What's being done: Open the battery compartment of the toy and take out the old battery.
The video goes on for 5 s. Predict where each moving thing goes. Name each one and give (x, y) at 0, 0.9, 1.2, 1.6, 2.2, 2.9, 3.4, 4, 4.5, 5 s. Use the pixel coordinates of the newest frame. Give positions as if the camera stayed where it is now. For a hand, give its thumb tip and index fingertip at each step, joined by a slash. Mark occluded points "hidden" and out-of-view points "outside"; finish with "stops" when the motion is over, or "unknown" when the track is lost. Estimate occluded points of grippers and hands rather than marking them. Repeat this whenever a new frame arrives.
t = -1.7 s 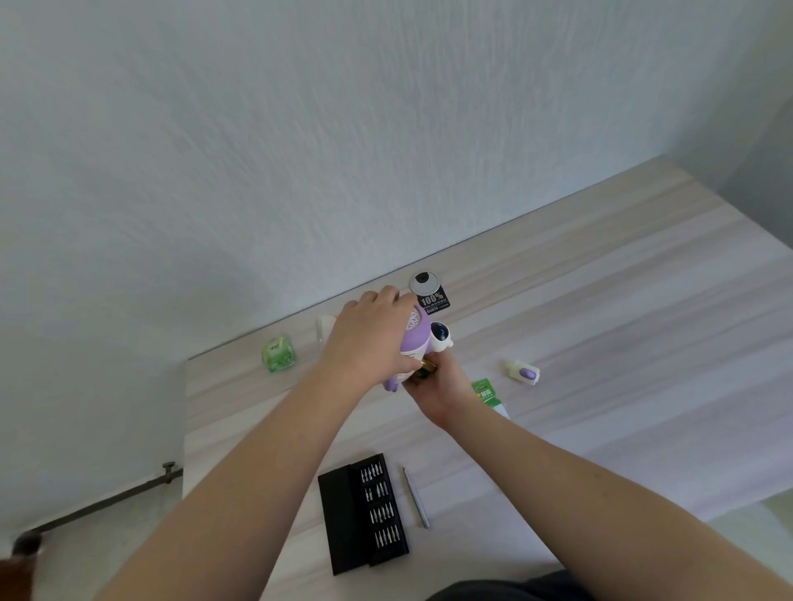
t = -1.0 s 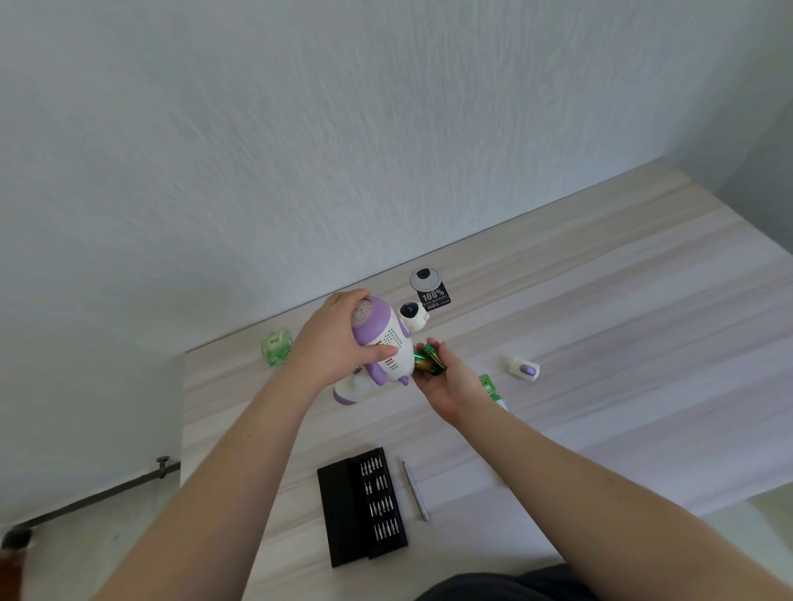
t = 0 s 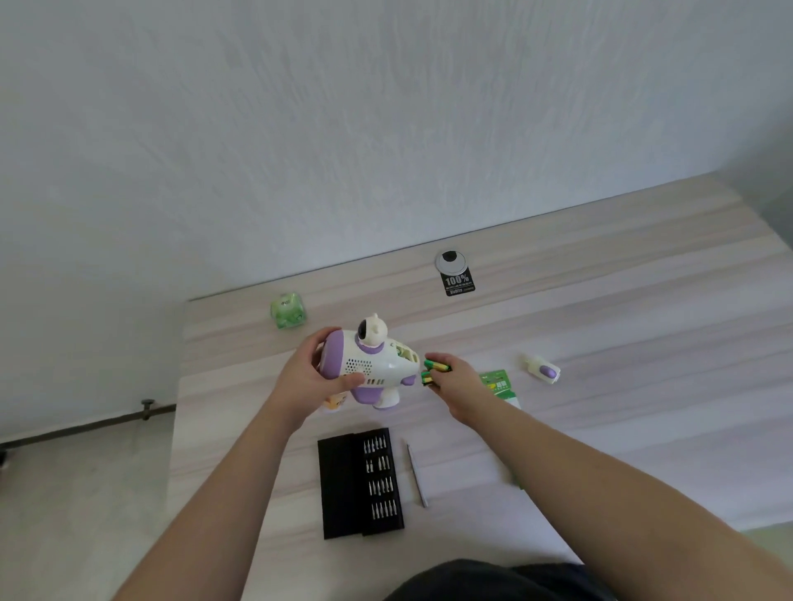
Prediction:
white and purple toy: (370, 363) (366, 368) (368, 370) (370, 376) (373, 381) (396, 364) (449, 353) (424, 342) (420, 335) (424, 340)
green and gold battery: (429, 378) (433, 397) (433, 395) (433, 393) (433, 389) hidden hidden hidden hidden hidden
green and gold battery: (439, 364) (430, 375) (432, 380) (437, 374) hidden hidden hidden hidden hidden hidden
left hand: (363, 383)/(342, 334) (358, 384)/(338, 339) (361, 387)/(339, 341) (366, 395)/(343, 345) (367, 403)/(344, 349) (397, 396)/(388, 311) (457, 366)/(470, 322) (453, 341)/(440, 303) (447, 335)/(430, 296) (449, 348)/(441, 296)
right hand: (432, 373)/(423, 357) (435, 385)/(440, 390) (432, 390)/(442, 378) (431, 389)/(447, 364) (436, 392)/(439, 366) (427, 358)/(415, 355) (436, 358)/(432, 356) (424, 350)/(411, 351) (426, 351)/(411, 348) (430, 354)/(419, 348)

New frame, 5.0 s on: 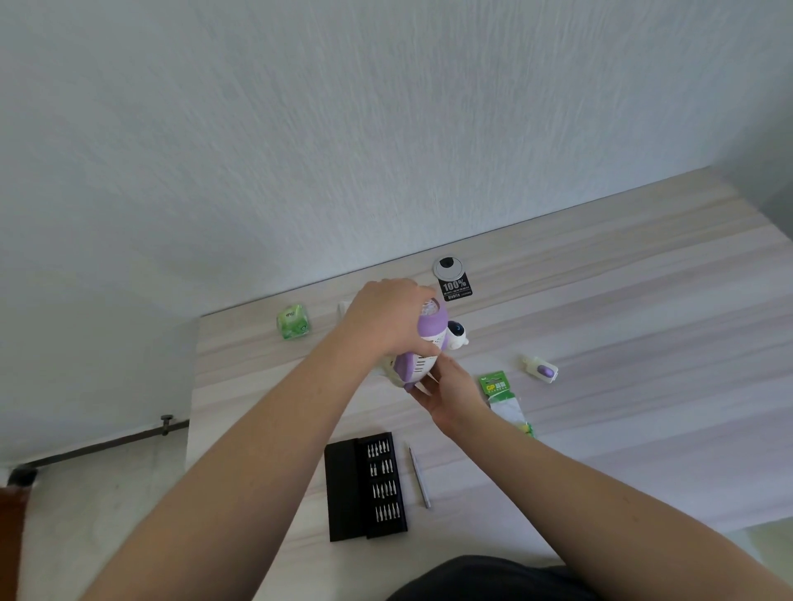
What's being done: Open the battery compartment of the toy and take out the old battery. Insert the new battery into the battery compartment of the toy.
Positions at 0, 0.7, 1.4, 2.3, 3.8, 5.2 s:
white and purple toy: (419, 343) (404, 347) (377, 331) (379, 336) stops
green and gold battery: hidden (434, 393) (434, 393) (434, 393) (379, 418) (425, 416)
green and gold battery: hidden (435, 388) (435, 388) (435, 388) (429, 408) (432, 413)
green and gold battery: hidden (450, 382) (450, 382) hidden (442, 400) (440, 408)
green and gold battery: hidden (459, 349) (463, 372) (440, 377) hidden (466, 410)
left hand: (439, 349)/(431, 299) (388, 374)/(397, 302) (376, 360)/(352, 316) (382, 380)/(345, 327) (395, 420)/(371, 400) (430, 428)/(425, 393)
right hand: (426, 356)/(415, 351) (470, 343)/(461, 338) (472, 378)/(463, 361) (443, 393)/(451, 369) (458, 405)/(459, 401) (467, 401)/(463, 387)

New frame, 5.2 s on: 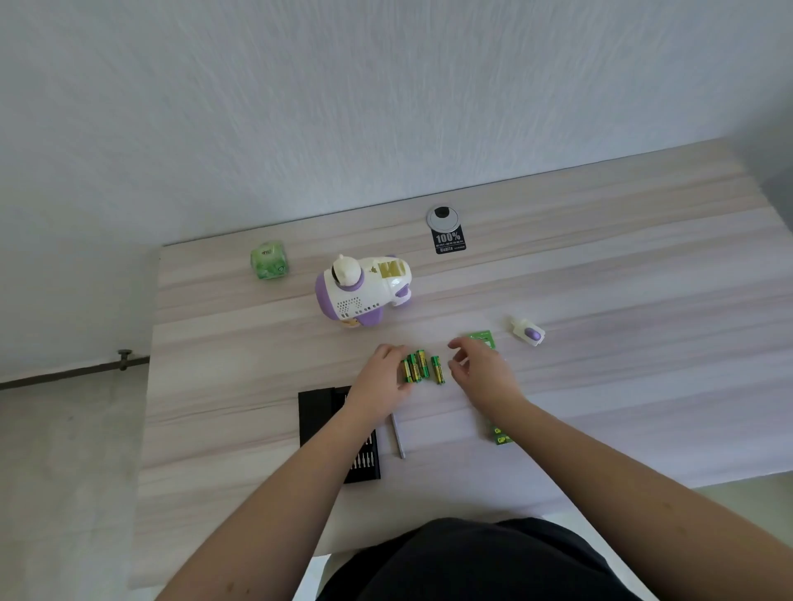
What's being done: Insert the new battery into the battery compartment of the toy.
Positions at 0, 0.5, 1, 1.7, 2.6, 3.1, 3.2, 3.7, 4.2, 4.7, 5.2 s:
white and purple toy: (363, 290) (363, 290) (363, 290) (363, 290) (363, 290) (363, 287) (364, 289) (377, 290) (380, 300) (360, 300) (339, 294)
green and gold battery: hidden hidden hidden hidden (507, 328) (426, 262) (418, 252) (421, 269) (404, 320) (384, 325) (370, 324)
green and gold battery: hidden (495, 390) (497, 390) (501, 384) (519, 324) (438, 259) (430, 250) (434, 270) (414, 320) (396, 323) (382, 321)
left hand: (411, 382)/(408, 347) (462, 404)/(462, 407) (495, 408)/(482, 380) (497, 411)/(480, 375) (421, 346)/(434, 362) (323, 298)/(306, 288) (332, 296)/(319, 279) (347, 287)/(337, 266) (357, 266)/(370, 248) (331, 271)/(336, 252) (323, 270)/(316, 255)
right hand: (452, 358)/(448, 344) (520, 379)/(517, 380) (506, 394)/(504, 385) (506, 390)/(508, 375) (514, 333)/(507, 336) (436, 265)/(428, 269) (428, 256)/(421, 262) (427, 273)/(419, 277) (411, 328)/(398, 331) (393, 329)/(380, 335) (380, 333)/(366, 336)

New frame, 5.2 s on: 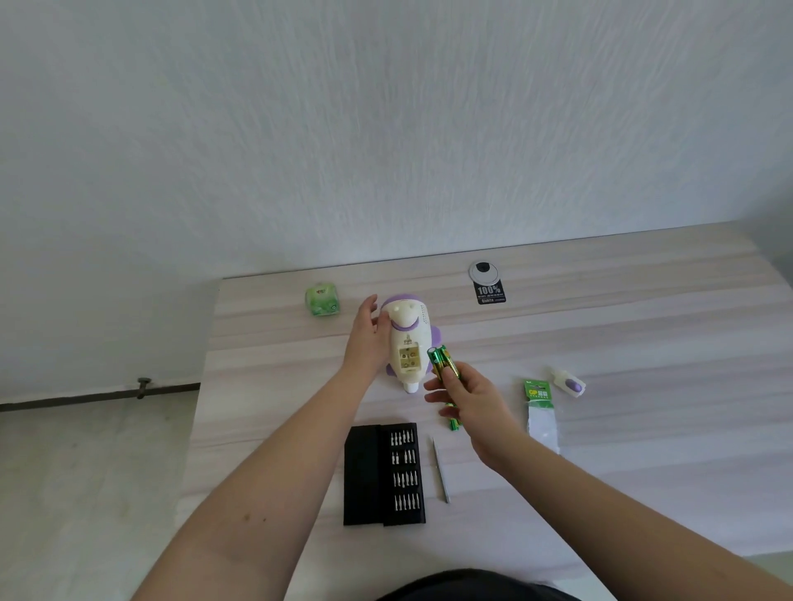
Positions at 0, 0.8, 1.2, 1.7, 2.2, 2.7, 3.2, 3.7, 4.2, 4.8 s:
green and gold battery: (436, 361) (358, 377) (341, 392) (310, 395) (333, 388) (368, 377) (399, 372) (387, 346) (397, 345) (407, 345)
green and gold battery: (447, 359) (370, 372) (351, 391) (346, 400) (367, 377) (400, 366) (438, 358) (428, 341) (414, 344) (416, 342)
left hand: (384, 310)/(375, 296) (364, 384)/(364, 359) (345, 396)/(344, 372) (317, 396)/(314, 366) (328, 370)/(348, 370) (359, 384)/(377, 353) (393, 382)/(405, 360) (392, 347)/(396, 342) (399, 349)/(395, 325) (409, 351)/(408, 336)
right hand: (446, 370)/(431, 372) (361, 386)/(342, 382) (340, 402)/(325, 381) (339, 407)/(330, 395) (370, 379)/(366, 347) (398, 362)/(395, 342) (432, 359)/(442, 342) (429, 342)/(430, 333) (420, 348)/(414, 335) (419, 348)/(416, 337)

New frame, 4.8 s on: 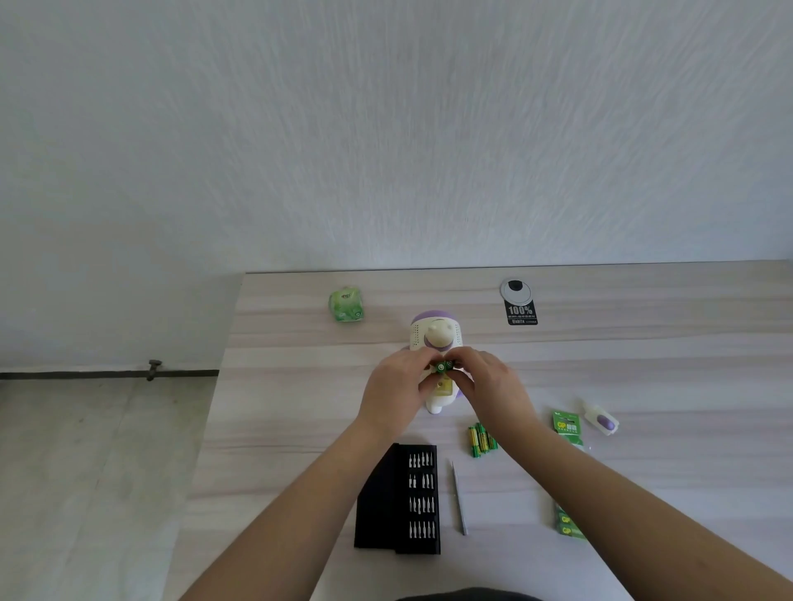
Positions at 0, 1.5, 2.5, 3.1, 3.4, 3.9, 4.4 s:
left hand: (441, 375)/(441, 358) (430, 384)/(431, 369) (420, 403)/(429, 377) (439, 423)/(440, 394) (469, 457)/(469, 442) (509, 472)/(506, 473) (569, 513)/(547, 484)
right hand: (451, 372)/(449, 361) (448, 381)/(449, 371) (458, 409)/(453, 378) (515, 422)/(513, 406) (534, 445)/(527, 443) (607, 448)/(594, 449) (582, 500)/(579, 490)

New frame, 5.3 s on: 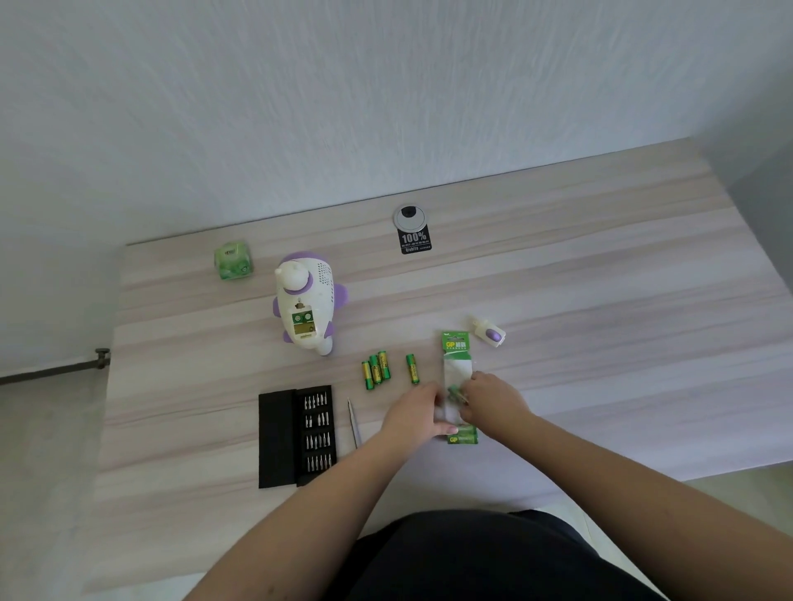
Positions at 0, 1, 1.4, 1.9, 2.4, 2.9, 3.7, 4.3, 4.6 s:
green and gold battery: hidden (334, 346) (104, 332) outside outside outside outside (22, 305) (197, 318)
green and gold battery: (458, 397) (340, 344) (108, 329) outside outside outside outside (84, 311) (255, 304)
left hand: (456, 427)/(440, 402) (343, 353)/(338, 332) (147, 337)/(112, 313) outside outside outside outside (73, 316)/(54, 272) (220, 321)/(198, 289)
right hand: (464, 399)/(469, 394) (340, 360)/(338, 355) (164, 336)/(135, 327) outside outside outside (4, 329)/outside (164, 297)/(144, 288) (269, 302)/(268, 296)

